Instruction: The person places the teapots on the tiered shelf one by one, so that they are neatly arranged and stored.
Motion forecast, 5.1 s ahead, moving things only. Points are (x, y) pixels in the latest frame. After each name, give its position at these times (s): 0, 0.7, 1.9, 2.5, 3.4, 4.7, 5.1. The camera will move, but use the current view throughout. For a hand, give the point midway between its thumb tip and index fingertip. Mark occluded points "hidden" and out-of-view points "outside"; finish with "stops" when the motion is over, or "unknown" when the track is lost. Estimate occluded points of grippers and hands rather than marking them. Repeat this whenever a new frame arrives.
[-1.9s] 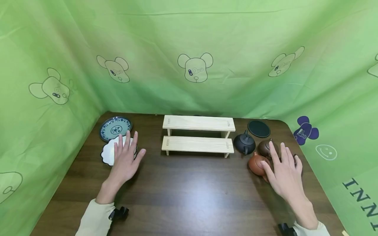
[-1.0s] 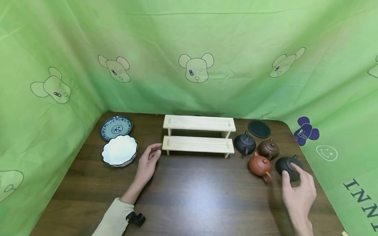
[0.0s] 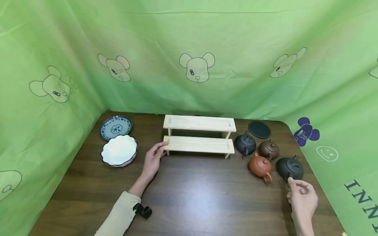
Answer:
black teapot with flat lid: (289, 168) (290, 168) (292, 169) (298, 164) (270, 149) (220, 132) (209, 128)
right hand: (297, 181) (291, 178) (293, 179) (299, 176) (276, 165) (225, 146) (212, 140)

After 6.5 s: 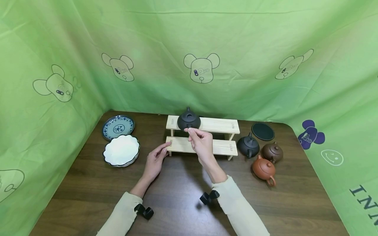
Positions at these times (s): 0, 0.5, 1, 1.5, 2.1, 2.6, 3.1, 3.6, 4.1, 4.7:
right hand: (189, 130) (187, 127) (185, 128) (186, 128) (190, 130) (200, 131) (211, 134) (223, 144) (238, 154) (262, 163)

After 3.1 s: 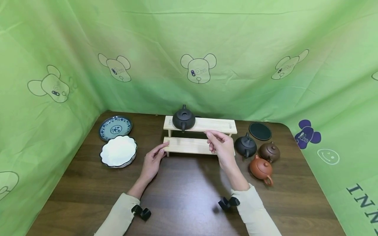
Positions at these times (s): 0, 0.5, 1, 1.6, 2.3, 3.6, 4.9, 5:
right hand: (209, 134) (220, 144) (236, 154) (259, 162) (281, 169) (273, 184) (268, 185) (268, 186)

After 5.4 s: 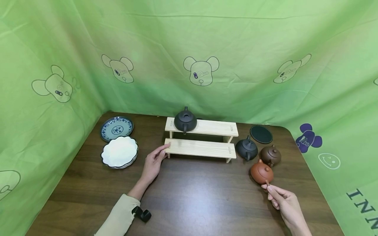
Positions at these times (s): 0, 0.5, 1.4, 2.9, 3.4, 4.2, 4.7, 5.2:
red-orange clay teapot: (262, 172) (264, 173) (271, 168) (245, 144) (239, 137) (229, 129) (228, 126) (227, 124)
right hand: (269, 189) (271, 190) (276, 186) (252, 159) (245, 150) (235, 139) (232, 137) (230, 134)

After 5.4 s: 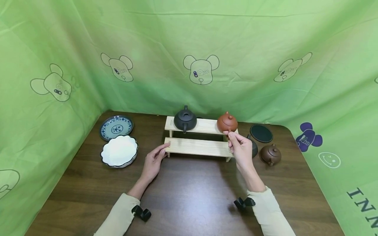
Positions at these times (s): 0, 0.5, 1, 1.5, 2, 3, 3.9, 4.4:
right hand: (230, 133) (230, 133) (230, 133) (234, 135) (240, 137) (257, 152) (255, 160) (252, 160)

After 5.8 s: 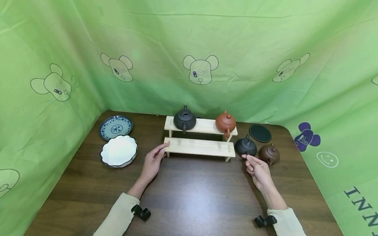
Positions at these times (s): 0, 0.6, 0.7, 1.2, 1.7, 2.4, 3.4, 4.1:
round black teapot with knob lid: (246, 147) (250, 145) (251, 145) (253, 147) (246, 151) (226, 160) (203, 153) (193, 147)
right hand: (249, 156) (253, 154) (254, 154) (255, 158) (250, 166) (231, 176) (207, 168) (194, 161)

